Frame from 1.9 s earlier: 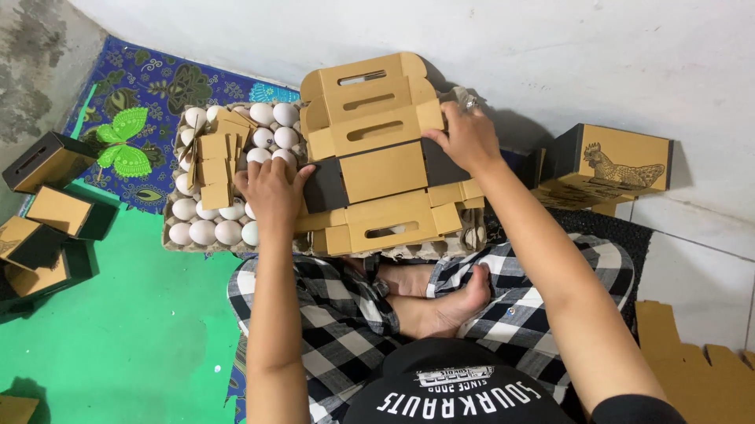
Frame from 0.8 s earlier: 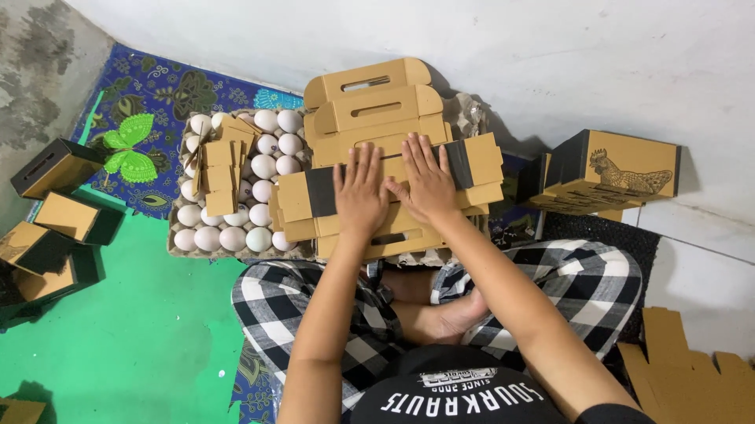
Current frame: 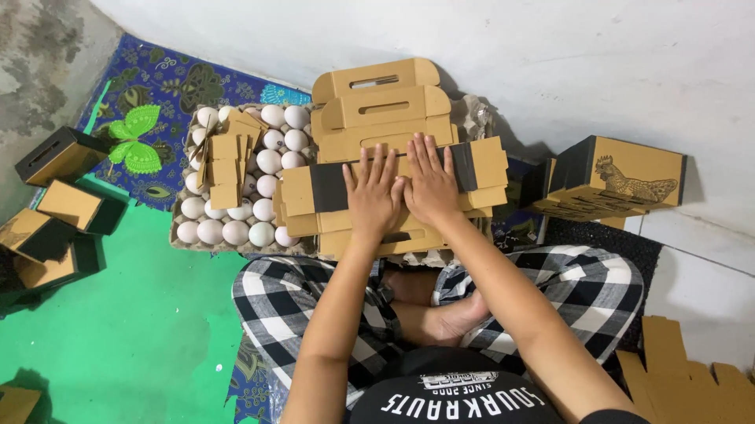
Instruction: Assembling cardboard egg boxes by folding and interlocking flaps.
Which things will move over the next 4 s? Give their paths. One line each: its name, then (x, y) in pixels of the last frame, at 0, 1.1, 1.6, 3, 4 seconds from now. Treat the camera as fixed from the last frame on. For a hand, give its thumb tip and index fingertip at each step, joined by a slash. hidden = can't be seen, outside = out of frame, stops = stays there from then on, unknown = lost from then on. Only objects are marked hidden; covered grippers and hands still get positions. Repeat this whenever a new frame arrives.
left hand: (405, 181)/(394, 151) (400, 180)/(394, 152) (348, 189)/(323, 163) (353, 196)/(343, 178) (376, 207)/(365, 187)
right hand: (401, 179)/(410, 143) (388, 201)/(403, 162) (408, 193)/(431, 154) (459, 144)/(459, 123) (446, 151)/(447, 135)

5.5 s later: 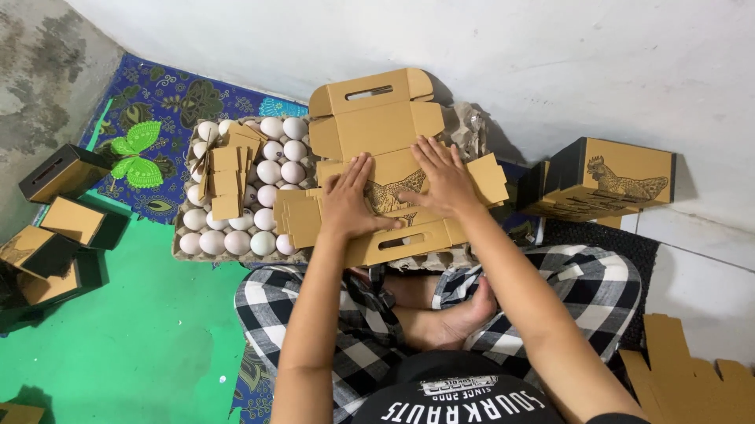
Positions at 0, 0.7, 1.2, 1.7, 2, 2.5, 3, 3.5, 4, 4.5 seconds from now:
brown die-cut cardboard egg box blank with chicken print: (393, 198) (392, 202) (396, 207) stops
left hand: (403, 229)/(372, 158) (373, 230)/(359, 167) (352, 156)/(324, 140) (372, 158)/(362, 140) (367, 161)/(362, 140) (399, 156)/(388, 125) (411, 161)/(386, 137) (381, 154)/(348, 128) (360, 168)/(344, 144) (361, 169)/(344, 145)
right hand: (392, 197)/(412, 148) (427, 214)/(419, 148) (413, 138)/(428, 104) (370, 152)/(384, 106) (356, 178)/(361, 142) (393, 174)/(397, 130) (390, 171)/(394, 131) (383, 171)/(394, 132) (393, 159)/(414, 124) (354, 179)/(369, 137)

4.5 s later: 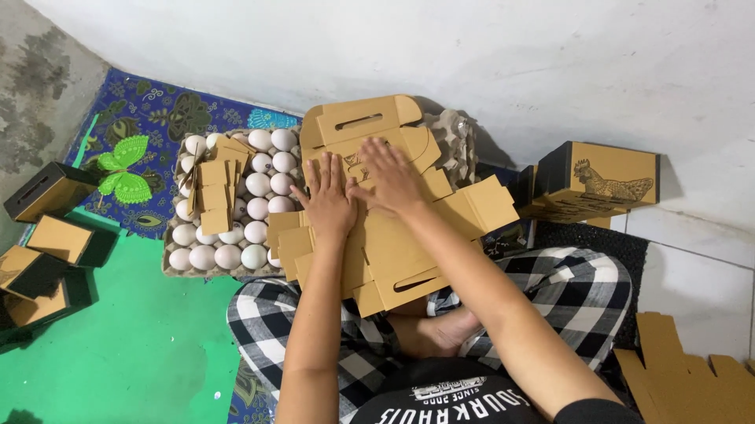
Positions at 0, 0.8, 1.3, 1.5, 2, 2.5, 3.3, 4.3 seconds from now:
brown die-cut cardboard egg box blank with chicken print: (390, 217) (389, 216) (389, 214) (384, 213) (351, 187) stops
left hand: (352, 179)/(335, 156) (385, 176)/(366, 148) (342, 170)/(340, 156) (319, 160)/(318, 156) (255, 230)/(247, 235) (399, 253)/(386, 182) (402, 197)/(393, 177) (389, 191)/(393, 174)
right hand: (345, 190)/(359, 148) (389, 169)/(408, 133) (423, 152)/(440, 111) (471, 149)/(473, 114) (428, 228)/(422, 174) (423, 238)/(414, 189) (399, 206)/(411, 187) (432, 193)/(419, 169)

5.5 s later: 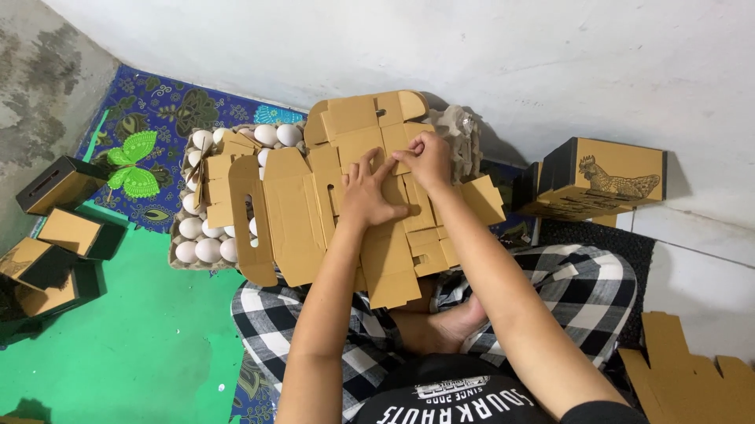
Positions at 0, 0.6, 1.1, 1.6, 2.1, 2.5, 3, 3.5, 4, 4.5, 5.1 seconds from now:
brown die-cut cardboard egg box blank with chicken print: (357, 203) (355, 203) (358, 194) (354, 186) (347, 178) (344, 167) (344, 168) (345, 172) (341, 175) (347, 180) (347, 180)
left hand: (410, 216)/(396, 158) (413, 211)/(391, 170) (408, 183)/(388, 144) (408, 243)/(391, 174) (385, 254)/(374, 220) (371, 215)/(356, 186) (376, 226)/(369, 202) (362, 246)/(355, 193) (369, 237)/(350, 201) (354, 190)/(330, 179) (369, 218)/(347, 184)
right hand: (394, 157)/(410, 150) (415, 158)/(415, 147) (409, 210)/(408, 184) (416, 221)/(412, 192) (410, 210)/(398, 209) (379, 200)/(390, 179) (376, 229)/(385, 197) (405, 233)/(396, 197) (395, 206)/(399, 206) (377, 195)/(386, 172) (374, 212)/(382, 171)

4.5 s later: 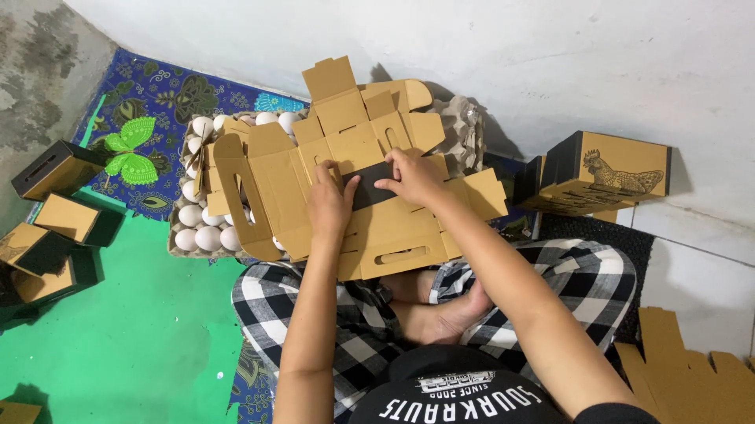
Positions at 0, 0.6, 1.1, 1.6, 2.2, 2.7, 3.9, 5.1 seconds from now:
brown die-cut cardboard egg box blank with chicken print: (350, 168) (350, 168) (351, 167) (351, 165) (350, 166) (360, 178) (359, 185) (357, 191)
left hand: (357, 179)/(333, 166) (371, 207)/(350, 172) (351, 211)/(344, 172) (354, 220)/(359, 194) (364, 242)/(379, 214) (366, 171)/(343, 145) (337, 170)/(345, 143) (358, 168)/(355, 151)
right hand: (380, 184)/(389, 162) (376, 201)/(386, 160) (396, 192)/(389, 158) (401, 188)/(406, 184) (404, 205)/(393, 205) (401, 217)/(412, 208) (377, 155)/(367, 133) (397, 148)/(391, 143)

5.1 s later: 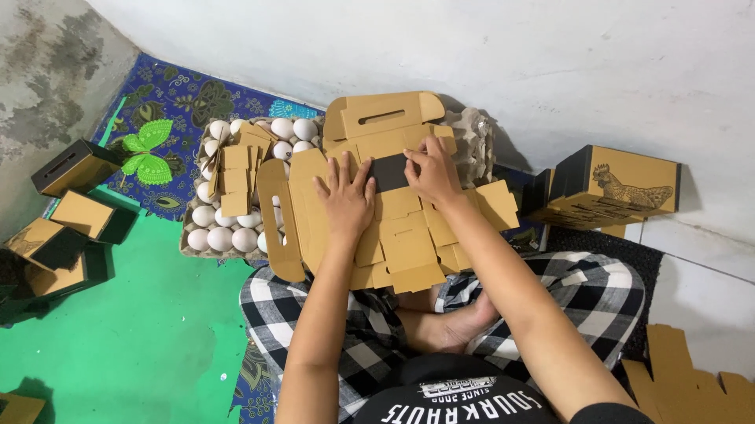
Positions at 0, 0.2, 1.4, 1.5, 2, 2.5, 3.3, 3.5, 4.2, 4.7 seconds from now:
brown die-cut cardboard egg box blank with chicken print: (370, 201) (372, 205) (378, 214) stops
left hand: (372, 179)/(370, 162) (386, 185)/(373, 169) (388, 159)/(388, 143) (388, 159)/(388, 147) (379, 163)/(375, 148) (384, 165)/(386, 139) (385, 163)/(379, 139) (389, 167)/(357, 140) (392, 175)/(379, 134) (392, 174)/(379, 138)
right hand: (411, 161)/(405, 155) (402, 173)/(413, 150) (388, 142)/(395, 135) (376, 147)/(376, 138) (380, 159)/(385, 138) (385, 159)/(390, 139) (387, 158)/(386, 138) (388, 158)/(409, 125) (380, 174)/(382, 142) (377, 173)/(388, 137)

